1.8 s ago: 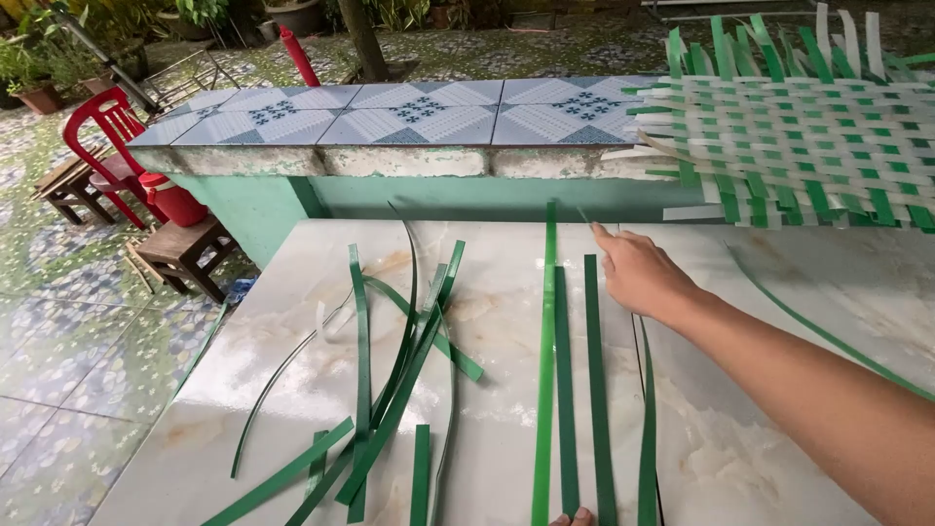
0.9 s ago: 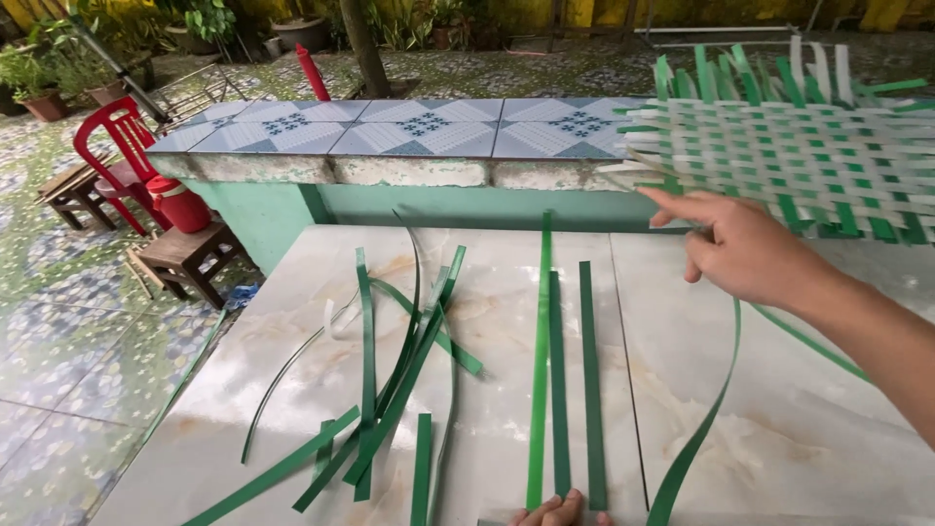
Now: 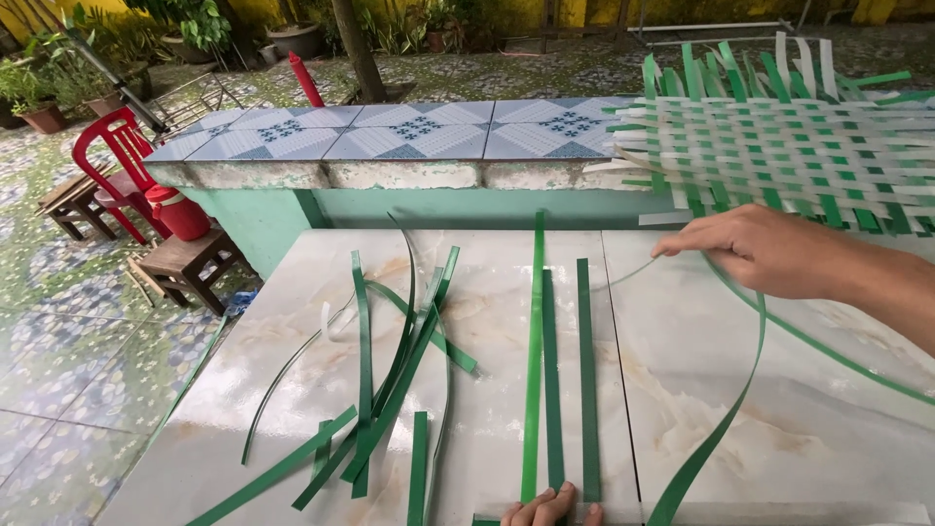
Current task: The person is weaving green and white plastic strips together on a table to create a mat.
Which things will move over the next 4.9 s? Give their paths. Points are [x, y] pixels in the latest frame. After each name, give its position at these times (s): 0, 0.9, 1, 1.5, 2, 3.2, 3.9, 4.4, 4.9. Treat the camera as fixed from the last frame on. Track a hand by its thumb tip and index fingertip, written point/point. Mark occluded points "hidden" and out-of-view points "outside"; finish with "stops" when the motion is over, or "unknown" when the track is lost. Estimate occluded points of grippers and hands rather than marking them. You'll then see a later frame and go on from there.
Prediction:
long curved green plastic strip: [758, 351] [766, 353] [767, 353] [695, 319] [713, 322] [761, 331] [781, 334] [785, 336] [791, 338]
right hand: [719, 248]/[658, 254] [725, 256]/[685, 297] [717, 252]/[672, 269] [745, 164]/[775, 89] [764, 129]/[793, 67] [782, 155]/[741, 82] [765, 150]/[710, 124] [782, 158]/[723, 170] [778, 167]/[716, 158]

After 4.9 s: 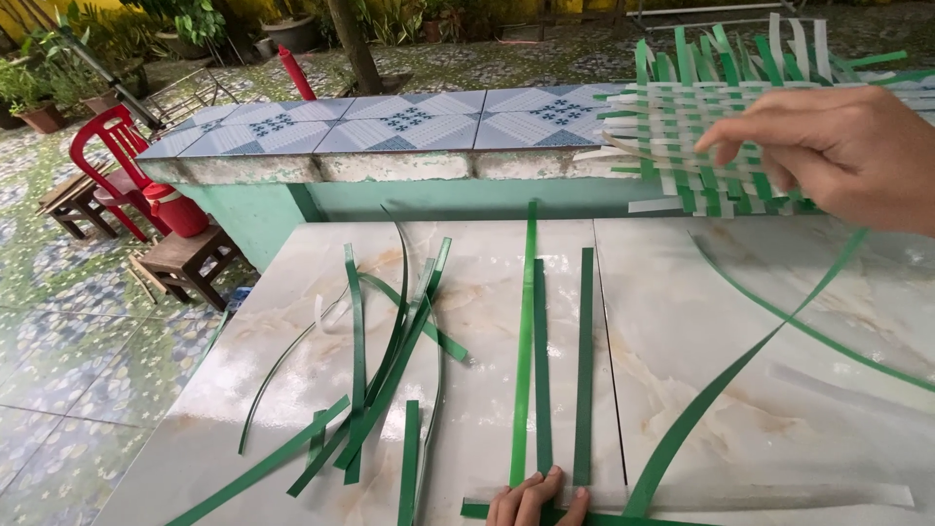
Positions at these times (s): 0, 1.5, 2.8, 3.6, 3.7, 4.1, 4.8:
long curved green plastic strip: [782, 324] [645, 319] [597, 407] [584, 405] [583, 405] [584, 406] [561, 380]
left hand: [584, 487]/[554, 474] [582, 492]/[556, 478] outside/[588, 489] outside/[586, 487] outside/[587, 486] outside/[586, 493] [594, 496]/[584, 486]
right hand: [769, 150]/[706, 143] [640, 176]/[647, 157] outside/[599, 458] outside/[587, 474] outside/[586, 478] outside/[589, 466] [523, 291]/[543, 286]

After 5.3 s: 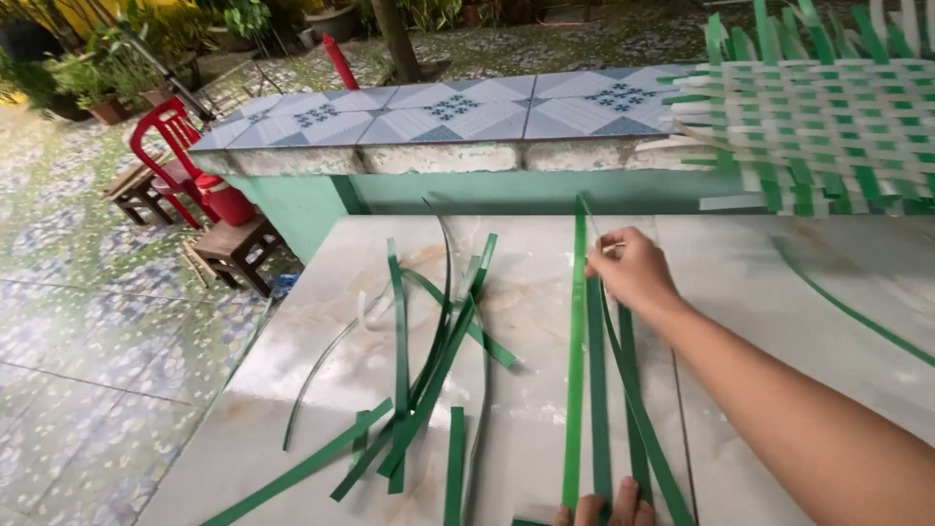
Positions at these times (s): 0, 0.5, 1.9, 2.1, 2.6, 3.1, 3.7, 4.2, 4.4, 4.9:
long curved green plastic strip: [622, 368] [664, 370] [657, 389] [658, 385] [666, 390] [671, 416] [676, 419] [673, 419] [678, 422] [679, 411]
left hand: [649, 515]/[638, 506] [652, 516]/[644, 504] [650, 519]/[643, 502] [653, 522]/[643, 505] [646, 521]/[642, 510] outside/[646, 504] outside/[650, 508] outside/[649, 509] outside/[646, 512] outside/[654, 475]
right hand: [591, 252]/[599, 251] [663, 242]/[652, 239] [646, 266]/[656, 254] [660, 279]/[665, 271] [640, 319]/[664, 305] [668, 348]/[659, 338] outside/[664, 499] outside/[673, 509] outside/[665, 489] outside/[690, 501]

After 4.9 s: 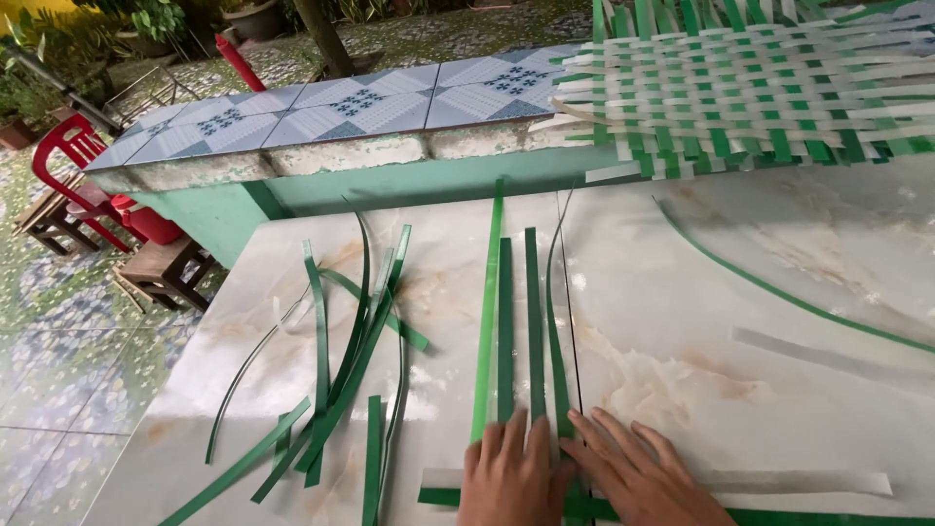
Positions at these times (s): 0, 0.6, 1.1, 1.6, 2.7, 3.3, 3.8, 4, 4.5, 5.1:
long curved green plastic strip: [558, 365] [549, 322] [547, 316] [547, 311] [537, 302] [540, 302] [540, 304] [540, 306] [536, 316] [534, 317]
left hand: [562, 468]/[544, 426] [583, 419]/[570, 381] [564, 410]/[561, 379] [560, 396]/[562, 383] [555, 410]/[555, 384] [556, 410]/[555, 385] [559, 414]/[555, 386] [558, 414]/[555, 385] [560, 422]/[552, 385] [562, 421]/[554, 385]
right hand: outside/[560, 442] [560, 285]/[555, 262] [547, 254]/[544, 232] [534, 235]/[544, 254] [540, 259]/[517, 245] [543, 259]/[549, 244] [552, 265]/[581, 250] [554, 271]/[586, 253] [532, 308]/[582, 264] [522, 308]/[580, 293]

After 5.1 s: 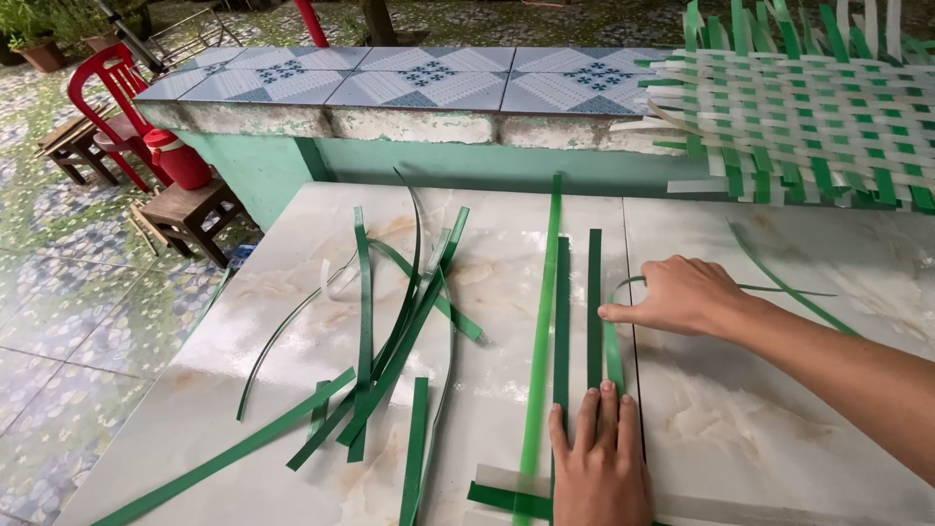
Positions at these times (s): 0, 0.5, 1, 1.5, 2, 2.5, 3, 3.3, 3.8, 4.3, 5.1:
long curved green plastic strip: [609, 324] [609, 327] [610, 330] [609, 328] [611, 332] [611, 332] [614, 343] [611, 340] [616, 343] [619, 352] [621, 343]
left hand: [632, 438]/[626, 399] [635, 440]/[626, 399] [633, 440]/[626, 399] [634, 442]/[626, 399] [636, 437]/[627, 400] [635, 437]/[628, 397] [637, 441]/[632, 397] [647, 439]/[635, 399] [645, 445]/[636, 394] [605, 437]/[625, 401] [638, 437]/[634, 394]
right hand: [599, 312]/[663, 306] [598, 310]/[640, 307] [598, 308]/[631, 317] [596, 294]/[643, 304] [596, 295]/[597, 272] [610, 299]/[602, 283] [606, 314]/[602, 287] [610, 311]/[607, 279] [626, 313]/[618, 286] [615, 300]/[629, 326] [612, 295]/[626, 320]

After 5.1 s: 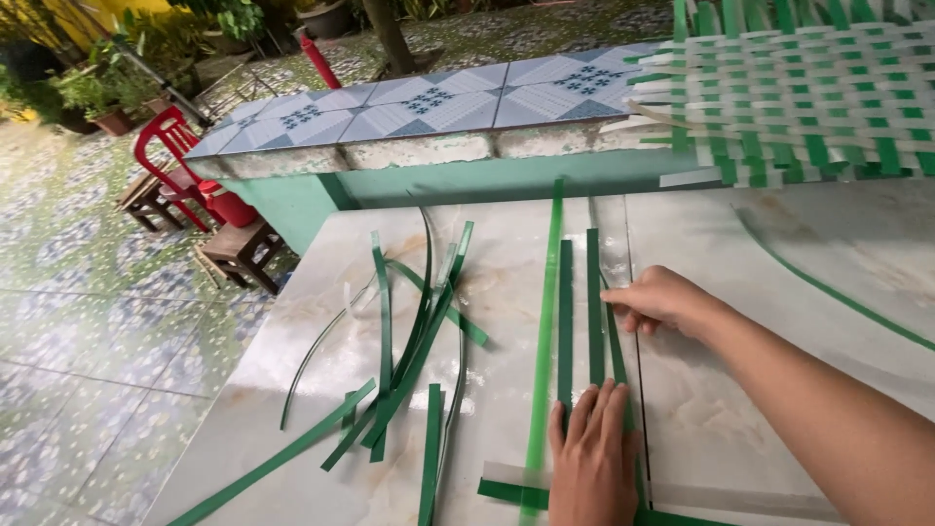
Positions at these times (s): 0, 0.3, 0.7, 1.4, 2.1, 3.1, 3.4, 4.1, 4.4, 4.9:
long curved green plastic strip: [615, 343] [615, 340] [616, 341] [612, 322] [610, 331] [633, 345] [638, 354] [641, 361] [650, 365] [658, 374]
right hand: [602, 297]/[618, 320] [603, 300]/[614, 317] [606, 314]/[624, 317] [616, 342]/[621, 327] [607, 348]/[614, 289] [646, 359]/[623, 343] [642, 361]/[655, 348] [646, 375]/[666, 363] [643, 384]/[670, 372] [647, 392]/[679, 386]

